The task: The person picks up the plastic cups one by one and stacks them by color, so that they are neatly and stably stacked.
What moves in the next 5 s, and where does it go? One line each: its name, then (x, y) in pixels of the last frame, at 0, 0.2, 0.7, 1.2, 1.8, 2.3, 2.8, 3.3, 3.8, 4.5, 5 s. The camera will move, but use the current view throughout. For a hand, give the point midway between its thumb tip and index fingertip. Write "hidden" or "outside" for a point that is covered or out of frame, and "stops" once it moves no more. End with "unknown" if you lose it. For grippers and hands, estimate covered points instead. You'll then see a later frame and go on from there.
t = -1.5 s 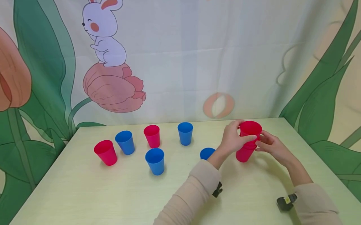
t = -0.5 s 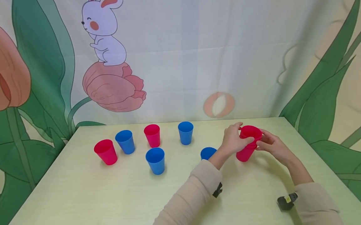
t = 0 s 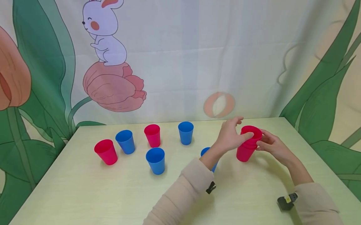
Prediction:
left hand: (242, 124) (240, 123) (232, 122) (215, 122) (190, 125) (172, 125) (160, 124) (158, 126) (156, 128) (154, 128) (155, 125)

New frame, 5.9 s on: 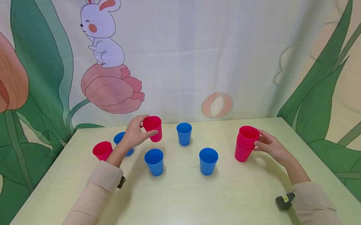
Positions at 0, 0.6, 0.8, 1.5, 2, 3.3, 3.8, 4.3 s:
red plastic cup: (153, 128) (157, 125) (159, 125) (172, 123) (187, 122) (224, 124) (236, 118) (243, 117)
left hand: (155, 123) (158, 120) (160, 120) (172, 118) (185, 116) (220, 118) (232, 114) (238, 112)

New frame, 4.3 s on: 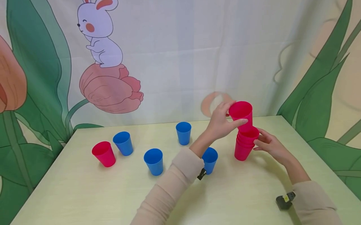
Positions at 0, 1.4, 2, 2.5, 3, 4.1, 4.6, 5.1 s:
red plastic cup: (242, 116) (248, 130) stops
left hand: (237, 111) (243, 125) (241, 125) (237, 122) (227, 120) (197, 127) (179, 128) (164, 130)

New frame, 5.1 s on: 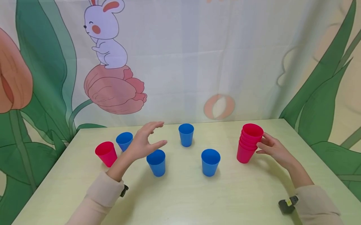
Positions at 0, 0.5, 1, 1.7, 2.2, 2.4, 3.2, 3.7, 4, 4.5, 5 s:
red plastic cup: (107, 154) (107, 154) (107, 154) (107, 154) (107, 154) (108, 153) (110, 148) (117, 142) (119, 140) (130, 136) (144, 131)
left hand: (167, 131) (154, 135) (141, 138) (119, 141) (112, 145) (112, 146) (114, 141) (119, 136) (121, 134) (130, 130) (140, 127)

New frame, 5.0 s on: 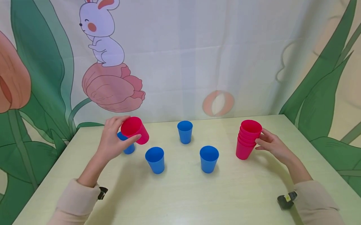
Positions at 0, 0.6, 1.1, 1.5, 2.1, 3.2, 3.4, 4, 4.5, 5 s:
red plastic cup: (135, 130) (153, 126) (163, 123) (177, 120) (194, 112) (230, 109) (237, 108) (245, 110) (248, 115) (249, 118)
left hand: (138, 125) (155, 121) (165, 119) (178, 115) (193, 106) (227, 104) (232, 103) (240, 105) (243, 109) (245, 113)

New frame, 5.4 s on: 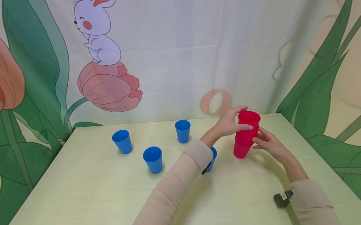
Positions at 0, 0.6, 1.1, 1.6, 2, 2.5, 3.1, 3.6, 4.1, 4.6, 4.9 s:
left hand: (244, 117) (245, 120) (238, 121) (230, 121) (219, 125) (203, 129) (175, 135) (158, 139) (155, 146) (155, 150) (155, 150)
right hand: (246, 130) (246, 130) (245, 130) (245, 130) (246, 130) (246, 130) (246, 130) (245, 130) (249, 131) (245, 141) (231, 145)

